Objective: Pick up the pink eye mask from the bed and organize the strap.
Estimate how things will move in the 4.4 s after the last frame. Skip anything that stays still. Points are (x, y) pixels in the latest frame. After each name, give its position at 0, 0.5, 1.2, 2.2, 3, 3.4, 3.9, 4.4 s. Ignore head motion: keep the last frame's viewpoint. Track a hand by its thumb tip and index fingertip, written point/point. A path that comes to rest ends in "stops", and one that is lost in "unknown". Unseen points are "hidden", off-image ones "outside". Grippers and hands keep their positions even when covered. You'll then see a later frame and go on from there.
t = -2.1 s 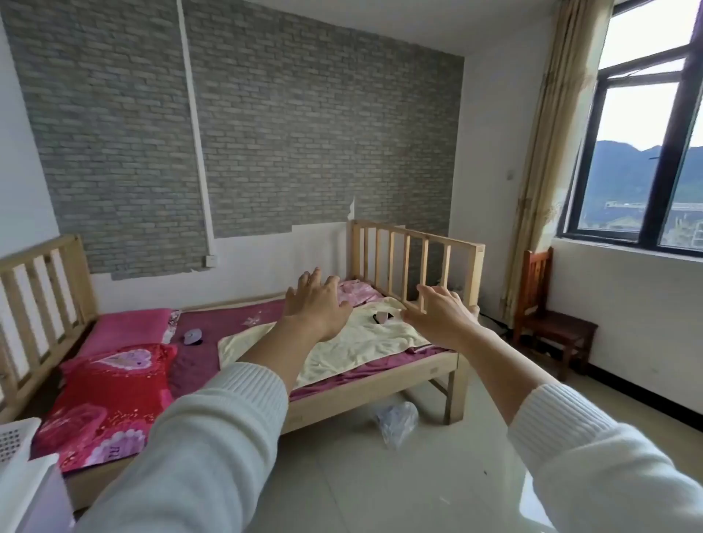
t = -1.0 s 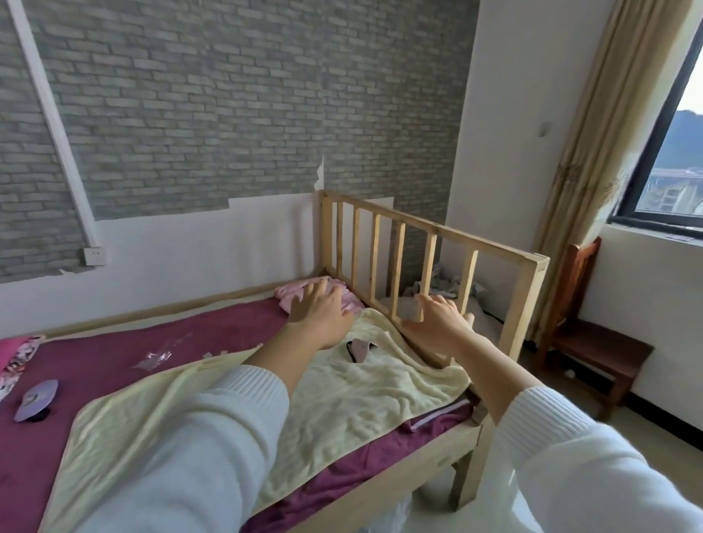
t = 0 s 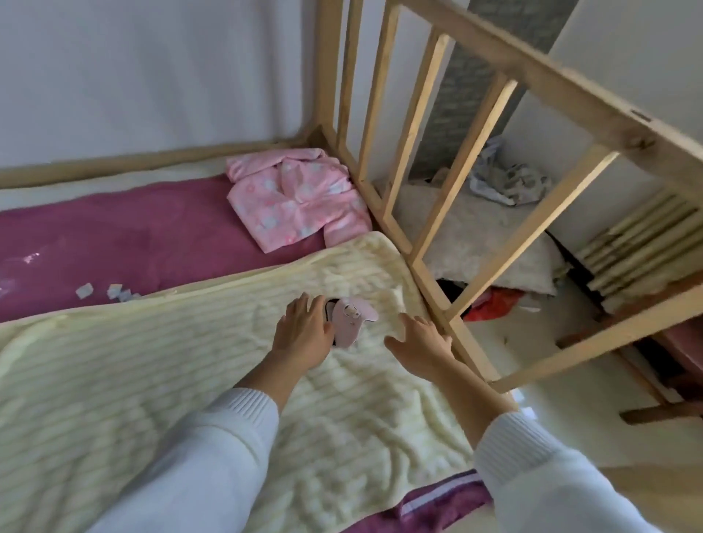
pink eye mask: (349, 320) (349, 320) (355, 338) outside hidden hidden hidden hidden
left hand: (328, 320)/(320, 295) (329, 332)/(328, 317) (342, 330)/(339, 324) outside unknown
right hand: (388, 335)/(399, 312) (359, 332)/(362, 314) (370, 329)/(359, 316) (225, 464)/(212, 443) outside unknown

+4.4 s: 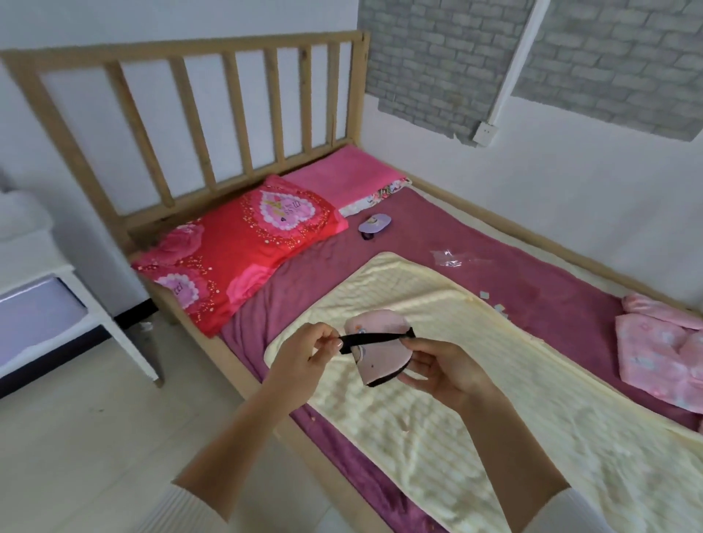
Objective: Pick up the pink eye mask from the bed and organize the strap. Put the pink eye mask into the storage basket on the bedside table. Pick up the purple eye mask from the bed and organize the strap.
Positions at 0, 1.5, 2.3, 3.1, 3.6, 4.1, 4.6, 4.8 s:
pink eye mask: (379, 346) outside outside stops
purple eye mask: (375, 224) (375, 224) (375, 224) (375, 224) (375, 224) (375, 224) (364, 206) (346, 190)
left hand: (338, 342)/(341, 346) outside outside (283, 224)/(288, 216) (328, 224)/(332, 214) (322, 240)/(330, 228) (333, 226)/(335, 212) (333, 196)/(333, 180)
right hand: (403, 346)/(399, 343) outside (14, 214)/(22, 211) (314, 231)/(314, 230) (359, 229)/(360, 228) (364, 237)/(373, 227) (367, 209)/(364, 213) (356, 189)/(355, 196)

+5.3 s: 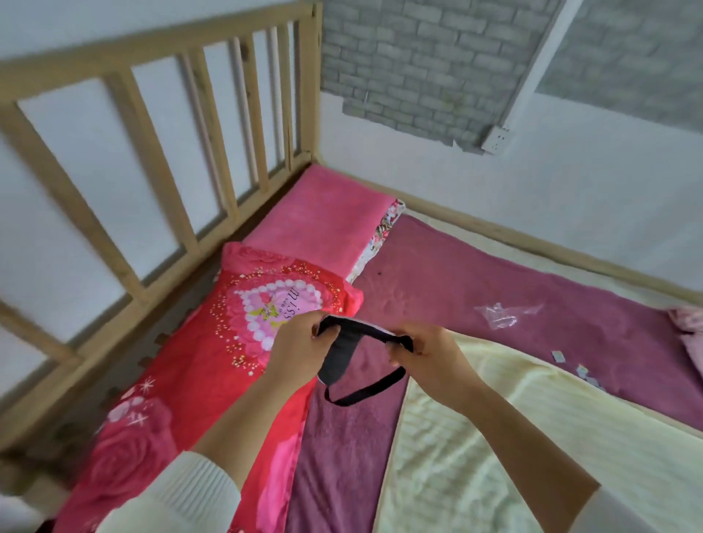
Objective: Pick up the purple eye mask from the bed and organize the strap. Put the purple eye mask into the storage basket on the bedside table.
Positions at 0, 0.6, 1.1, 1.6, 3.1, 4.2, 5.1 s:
purple eye mask: (357, 335) outside hidden hidden hidden hidden outside
left hand: (333, 327)/(334, 336) outside unknown
right hand: (395, 347)/(376, 345) outside unknown

